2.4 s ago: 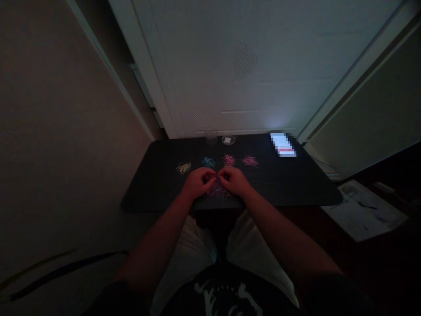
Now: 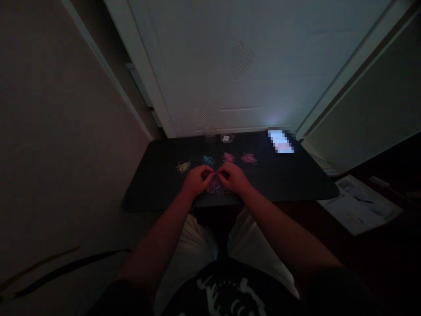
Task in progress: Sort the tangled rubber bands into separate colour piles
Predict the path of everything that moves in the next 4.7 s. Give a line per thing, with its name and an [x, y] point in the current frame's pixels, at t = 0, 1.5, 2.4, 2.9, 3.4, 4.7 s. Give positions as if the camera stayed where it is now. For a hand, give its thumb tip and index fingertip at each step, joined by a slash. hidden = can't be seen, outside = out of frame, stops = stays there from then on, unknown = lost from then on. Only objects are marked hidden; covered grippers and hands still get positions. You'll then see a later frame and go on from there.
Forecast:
purple rubber band: [216, 172] [217, 172] [253, 156] hidden hidden hidden
right hand: [220, 176]/[218, 176] [219, 176]/[219, 177] [253, 155]/[255, 155] [240, 182]/[237, 176] [240, 179]/[239, 179] [218, 175]/[220, 176]

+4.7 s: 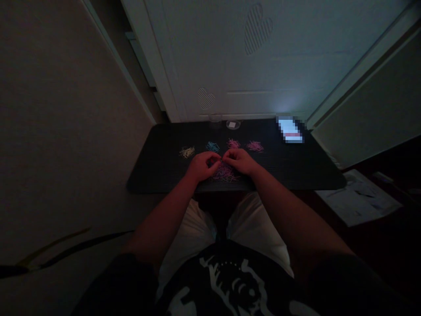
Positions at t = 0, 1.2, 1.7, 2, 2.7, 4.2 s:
right hand: [223, 160]/[224, 162] [224, 161]/[224, 161] [224, 161]/[224, 161] [224, 160]/[224, 161] [230, 154]/[231, 155] [224, 160]/[223, 159]

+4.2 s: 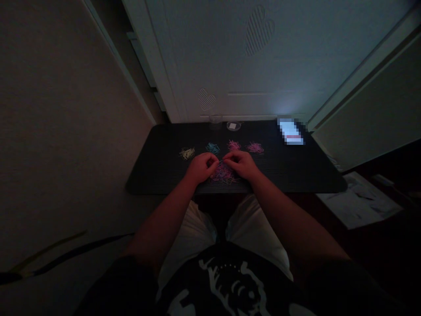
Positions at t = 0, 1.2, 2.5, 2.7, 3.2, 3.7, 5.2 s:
pink rubber band: [221, 160] [223, 161] [233, 154] hidden hidden hidden hidden
right hand: [224, 162]/[223, 161] [226, 164]/[226, 164] [234, 153]/[236, 156] [238, 150]/[239, 153] [225, 162]/[225, 162] [225, 162]/[225, 163] [223, 164]/[222, 164]

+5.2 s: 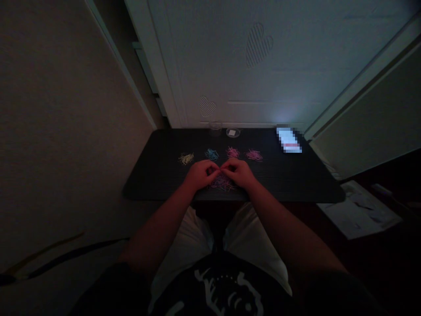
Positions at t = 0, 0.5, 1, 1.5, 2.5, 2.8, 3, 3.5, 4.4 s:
yellow rubber band: [220, 169] [220, 167] [209, 159] [186, 157] hidden hidden hidden hidden hidden
left hand: [218, 172]/[218, 171] [218, 171]/[217, 171] [208, 161]/[207, 161] [185, 159]/[184, 158] [209, 168]/[209, 165] [208, 170]/[208, 168] [210, 175]/[210, 171] [210, 174]/[210, 173] [227, 167]/[226, 169]
right hand: [222, 170]/[221, 170] [223, 168]/[223, 169] [230, 160]/[231, 164] [229, 161]/[231, 165] [241, 182]/[241, 177] [236, 177]/[235, 174] [228, 177]/[229, 173] [229, 171]/[228, 173] [229, 171]/[228, 174]

